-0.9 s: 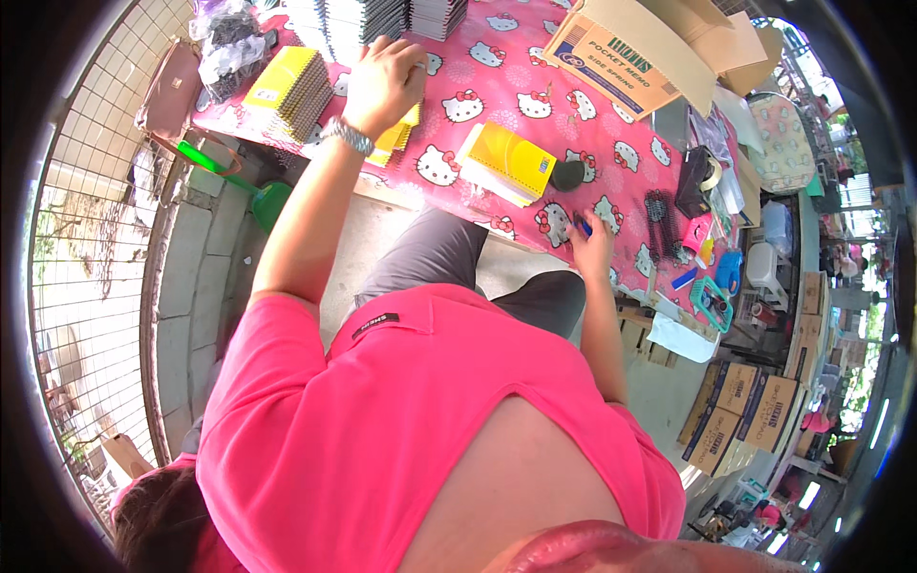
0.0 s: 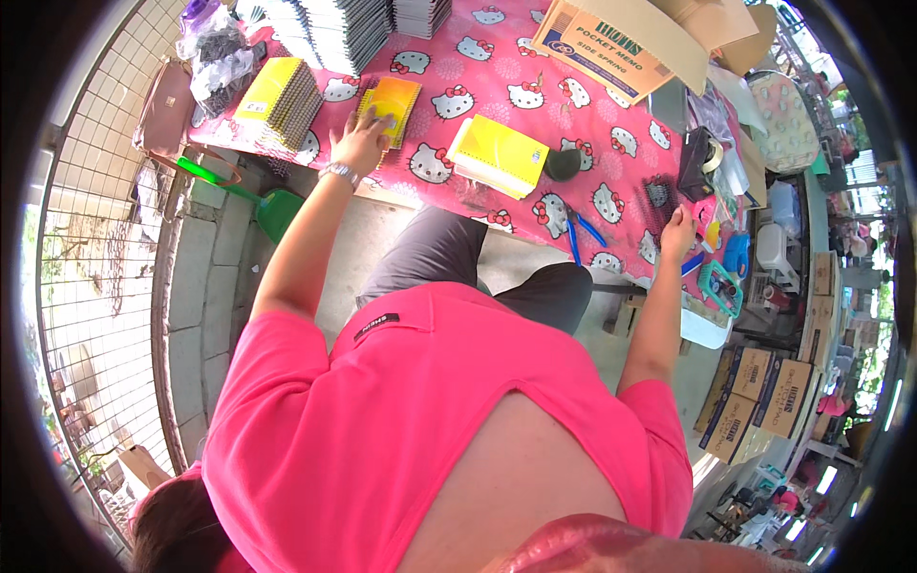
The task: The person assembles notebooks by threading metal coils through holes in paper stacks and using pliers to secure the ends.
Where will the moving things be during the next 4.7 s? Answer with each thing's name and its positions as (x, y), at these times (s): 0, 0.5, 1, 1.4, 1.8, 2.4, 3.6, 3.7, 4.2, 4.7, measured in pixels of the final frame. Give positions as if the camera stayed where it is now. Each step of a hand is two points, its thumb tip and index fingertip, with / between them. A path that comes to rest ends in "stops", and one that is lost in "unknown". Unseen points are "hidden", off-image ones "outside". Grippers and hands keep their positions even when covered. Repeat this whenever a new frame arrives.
dark green block: (563, 163) (563, 163) (558, 165) (557, 166) (558, 167) (561, 166) (558, 162) (573, 147) (578, 159) (559, 151)
yellow pocket notebook: (503, 149) (503, 149) (515, 159) (516, 161) (518, 163) (516, 162) (513, 156) (515, 157) stops
black metal coil: (671, 205) (608, 153) (574, 163) (571, 168) (570, 171) (570, 173) (572, 200) (529, 160) (539, 158) (538, 153)
left hand: (389, 136)/(391, 115) (507, 183)/(520, 170) (522, 151)/(528, 136) (533, 155)/(531, 141) (534, 159)/(535, 147) (533, 159)/(535, 146) (530, 162)/(532, 139) (517, 161)/(519, 137) (530, 167)/(531, 138) (531, 167)/(531, 137)
right hand: (679, 211)/(683, 206) (601, 155)/(598, 142) (559, 161)/(560, 146) (560, 167)/(561, 152) (561, 170)/(558, 154) (566, 175)/(562, 155) (553, 170)/(564, 148) (567, 165)/(557, 140) (588, 170)/(560, 141) (583, 163)/(558, 136)

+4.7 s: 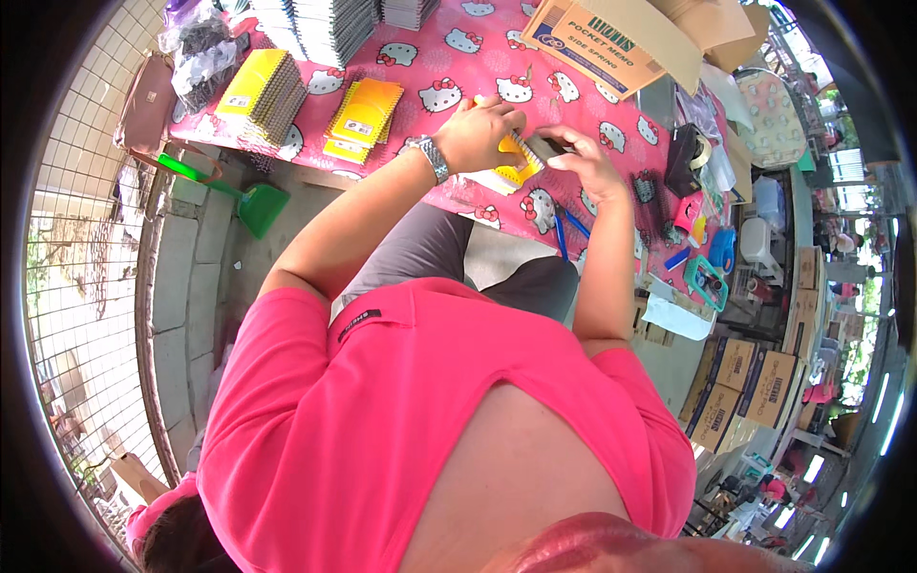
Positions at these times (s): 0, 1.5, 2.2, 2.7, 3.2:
blue-handled pliers: (565, 226) (561, 223) (490, 157) (566, 185) (569, 220)
dark green block: (546, 146) (566, 158) stops
yellow pocket notebook: (506, 153) (503, 143) (509, 141) (379, 92) (369, 111)
black metal coil: (524, 149) (508, 112) (514, 119) (366, 78) (349, 103)
left hand: (517, 162)/(516, 131) (485, 119)/(476, 104) (467, 132)/(469, 117) (359, 104)/(353, 100) (474, 163)/(482, 144)
right hand: (571, 159)/(544, 131) (554, 230)/(577, 212) (485, 174)/(501, 142) (551, 195)/(569, 180) (634, 208)/(641, 205)

